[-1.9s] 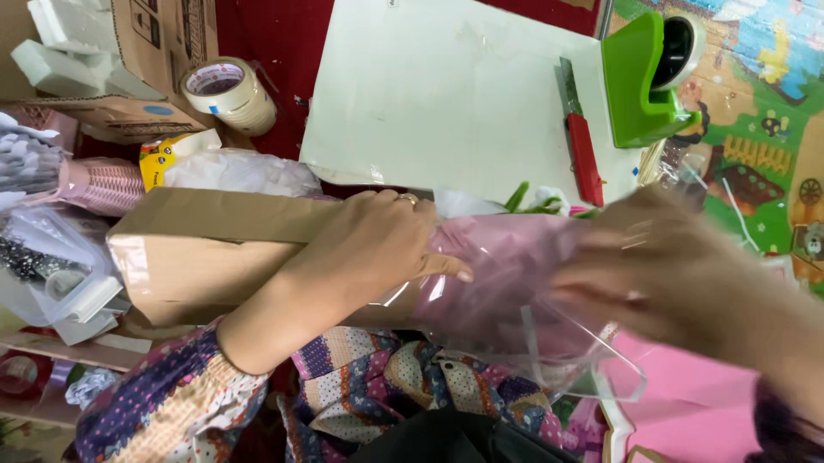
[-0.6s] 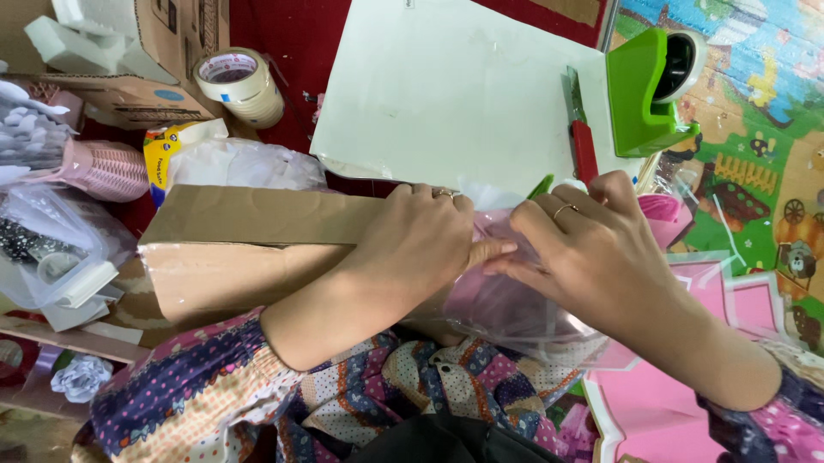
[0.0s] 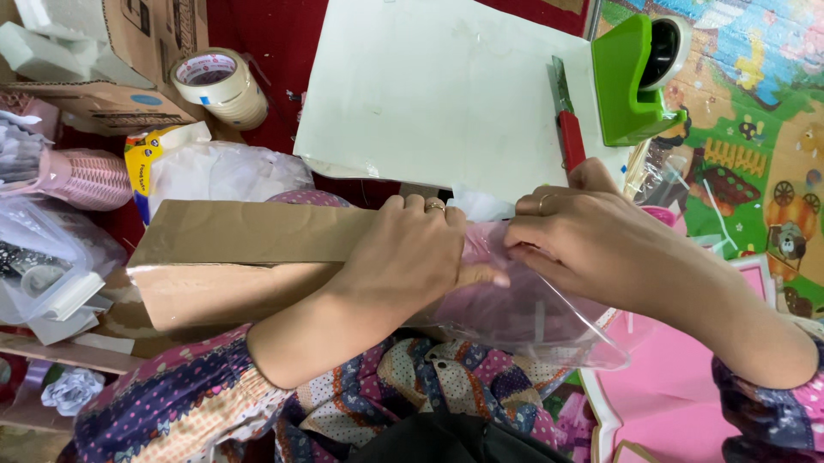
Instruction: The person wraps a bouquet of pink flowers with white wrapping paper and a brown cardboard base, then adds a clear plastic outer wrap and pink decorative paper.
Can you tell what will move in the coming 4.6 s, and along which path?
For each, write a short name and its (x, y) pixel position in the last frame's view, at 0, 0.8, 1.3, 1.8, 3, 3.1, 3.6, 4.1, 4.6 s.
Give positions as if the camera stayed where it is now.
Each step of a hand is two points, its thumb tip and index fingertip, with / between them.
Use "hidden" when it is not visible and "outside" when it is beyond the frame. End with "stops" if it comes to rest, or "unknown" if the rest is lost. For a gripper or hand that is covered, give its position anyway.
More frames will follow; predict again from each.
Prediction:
pink tulip bouquet with cardboard base: (412, 257) (410, 257) (416, 254) (419, 245) (431, 241) (432, 244) (452, 208) (383, 182) (377, 190)
clear plastic sheet with white border: (534, 309) (532, 313) (542, 317) (558, 317) (575, 312) (575, 315) (585, 230) (531, 190) (516, 197)
left hand: (507, 286)/(438, 246) (506, 298)/(454, 249) (502, 306)/(456, 251) (505, 303)/(452, 261) (507, 310)/(512, 185) (509, 310)/(508, 191) (492, 237)/(458, 165) (364, 181)/(339, 150) (352, 192)/(334, 161)
right hand: (516, 263)/(533, 278) (576, 252)/(554, 294) (547, 260)/(526, 281) (515, 240)/(524, 263) (509, 247)/(523, 258) (515, 248)/(532, 263) (598, 286)/(582, 202) (744, 192)/(739, 166) (718, 200)/(713, 202)

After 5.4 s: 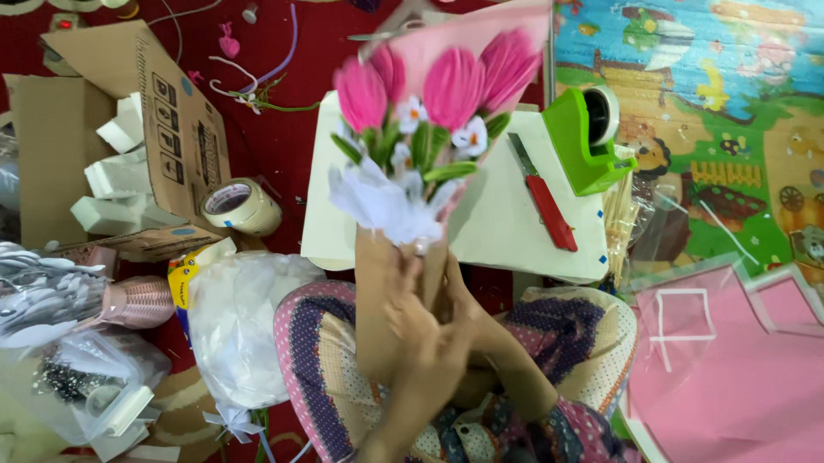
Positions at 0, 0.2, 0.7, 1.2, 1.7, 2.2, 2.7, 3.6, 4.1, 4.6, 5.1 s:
pink tulip bouquet with cardboard base: (406, 225) (423, 243) (441, 261) (450, 268) (442, 265) (439, 275) (427, 268) (417, 271) (426, 276) (429, 281) (430, 283)
clear plastic sheet with white border: (682, 328) (682, 328) (682, 328) (682, 328) (682, 328) (682, 329) (768, 298) (437, 186) (437, 189) (433, 194) (428, 195)
left hand: (464, 307)/(412, 265) (508, 347)/(467, 287) (386, 313)/(390, 294) (435, 321)/(425, 308) (424, 304)/(425, 295) (429, 308)/(425, 301) (419, 296)/(414, 275) (405, 291)/(393, 276) (418, 300)/(394, 285) (410, 299)/(395, 291) (404, 303)/(397, 304)
right hand: (400, 347)/(436, 247) (416, 344)/(438, 263) (468, 347)/(458, 300) (484, 339)/(473, 310) (697, 399)/(694, 394) (667, 386)/(675, 389) (758, 380)/(808, 357) (470, 254)/(485, 232) (464, 266)/(481, 239) (467, 272)/(483, 244) (472, 269)/(486, 244)

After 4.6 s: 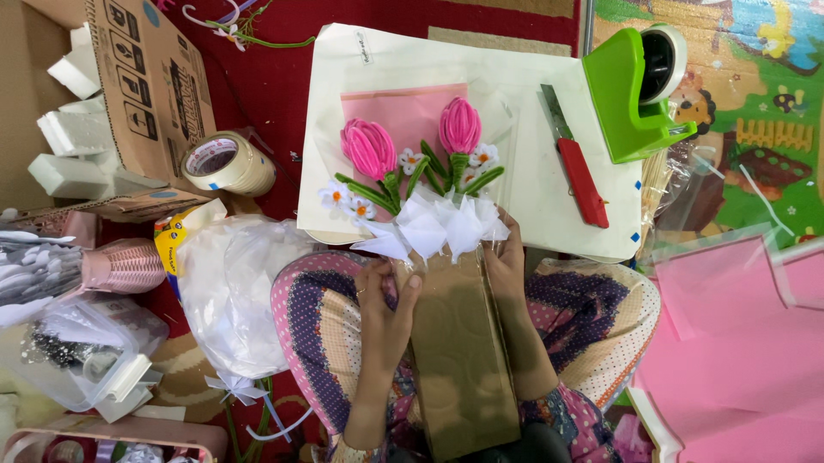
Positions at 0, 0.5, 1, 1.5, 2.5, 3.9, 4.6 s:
clear plastic sheet with white border: (444, 157) (439, 158) (434, 158) (432, 159) (433, 155) (428, 152) (426, 160)
left hand: (417, 282)/(400, 270) (410, 283)/(402, 282) (413, 289)/(404, 287) (412, 288)/(404, 283) (418, 287)/(414, 278) (427, 285)/(416, 273) (412, 300)/(392, 287)
right hand: (480, 246)/(499, 215) (486, 244)/(502, 216) (484, 249)/(499, 217) (498, 260)/(505, 245) (493, 250)/(500, 257) (487, 257)/(485, 255) (485, 261)/(481, 254)

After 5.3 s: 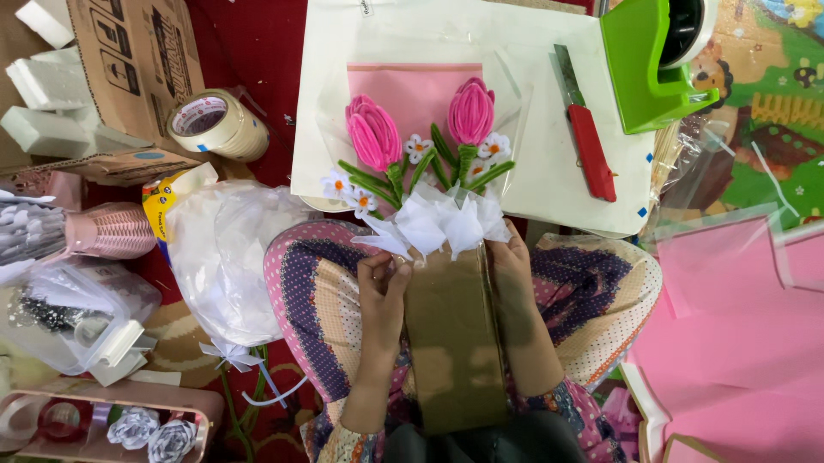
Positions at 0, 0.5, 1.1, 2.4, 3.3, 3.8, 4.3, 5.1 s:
pink tulip bouquet with cardboard base: (442, 247) (448, 247) (451, 244) (460, 245) (420, 153) (419, 146) (410, 156) (422, 155)
clear plastic sheet with white border: (431, 129) (434, 129) (441, 123) (456, 128) (501, 71) (503, 83) (504, 100) (510, 98)
left hand: (409, 274)/(391, 265) (410, 266)/(392, 260) (417, 272)/(406, 265) (422, 270)/(415, 270) (399, 141)/(386, 139) (386, 140)/(370, 125) (459, 181)/(378, 131) (456, 167)/(385, 136)
right hand: (490, 233)/(489, 233) (487, 239)/(488, 246) (489, 242)/(485, 238) (499, 270)/(486, 256) (444, 196)/(462, 174) (431, 195)/(455, 174) (460, 233)/(448, 178) (601, 175)/(585, 152)

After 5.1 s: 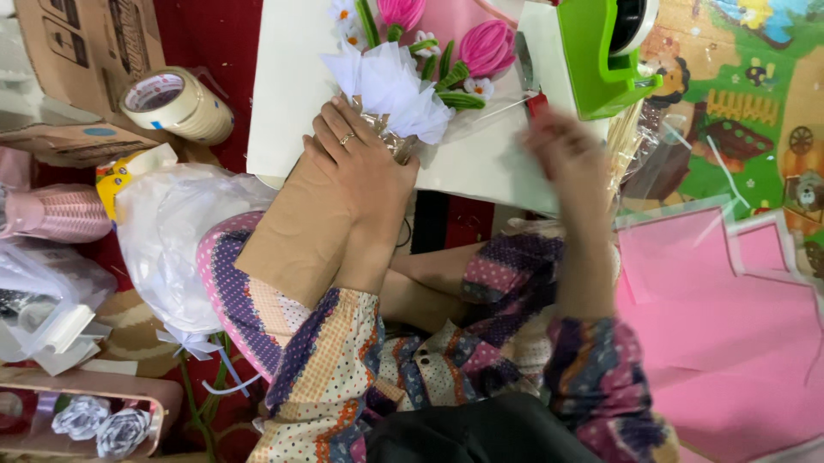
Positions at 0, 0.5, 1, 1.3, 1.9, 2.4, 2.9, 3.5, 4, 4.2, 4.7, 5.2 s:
pink tulip bouquet with cardboard base: (376, 131) (372, 128) (372, 128) (373, 127) (371, 130) (370, 131) (358, 129) (361, 130) (368, 134) (369, 131) (372, 132) (356, 120)
piece of clear tape: hidden hidden (656, 68) (671, 124) (645, 107) (521, 197) (391, 150) (394, 152) (430, 182) (422, 169) (420, 162) (404, 155)
left hand: (413, 146)/(336, 109) (417, 158)/(335, 107) (417, 157)/(336, 106) (420, 154)/(335, 108) (417, 140)/(334, 111) (416, 154)/(333, 113) (397, 153)/(328, 115) (405, 147)/(328, 110) (390, 147)/(329, 112) (406, 144)/(329, 112) (415, 158)/(333, 108) (399, 156)/(311, 103)
right hand: (548, 151)/(532, 128) (638, 58)/(643, 40) (680, 77)/(707, 47) (685, 131)/(673, 131) (639, 123)/(640, 127) (532, 178)/(525, 184) (393, 151)/(394, 153) (398, 149)/(420, 169) (440, 186)/(445, 174) (430, 172)/(437, 174) (418, 158)/(434, 180) (402, 141)/(429, 141)

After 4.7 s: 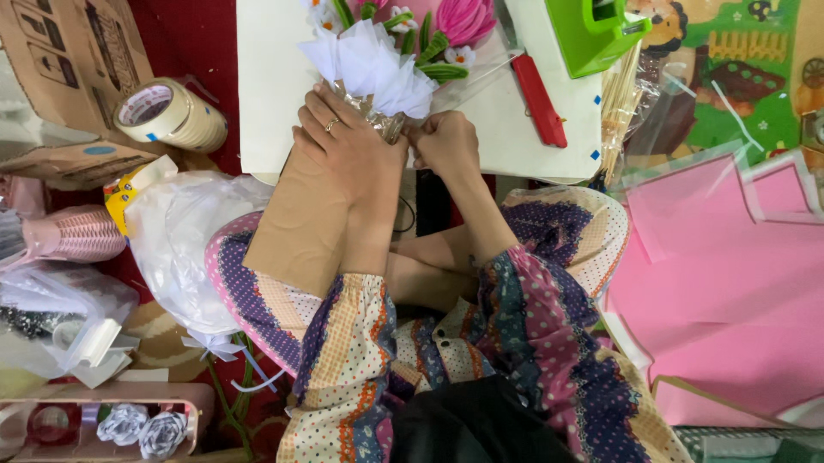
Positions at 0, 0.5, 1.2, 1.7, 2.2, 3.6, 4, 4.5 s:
pink tulip bouquet with cardboard base: (360, 113) (341, 101) (336, 126) (342, 173) (353, 196) (407, 173) (446, 189) (455, 205)
clear plastic sheet with white border: hidden hidden hidden hidden (340, 50) (497, 24) (572, 106) (574, 150)
clear plastic sheet with white border: (448, 45) (446, 25) outside (200, 26) (141, 84) (334, 30) (445, 19) (457, 32)
piece of clear tape: (412, 139) (393, 131) hidden hidden hidden hidden hidden hidden
left hand: (407, 135)/(318, 94) (387, 133)/(295, 90) (341, 161)/(346, 114) (339, 203)/(364, 153) (353, 223)/(383, 179) (426, 200)/(367, 184) (457, 224)/(384, 189) (472, 243)/(402, 207)
right hand: (410, 135)/(427, 155) (389, 117)/(417, 115) (372, 127)/(376, 124) (356, 164)/(377, 149) (345, 197)/(430, 122) (437, 212)/(446, 207) outside/(664, 20) outside

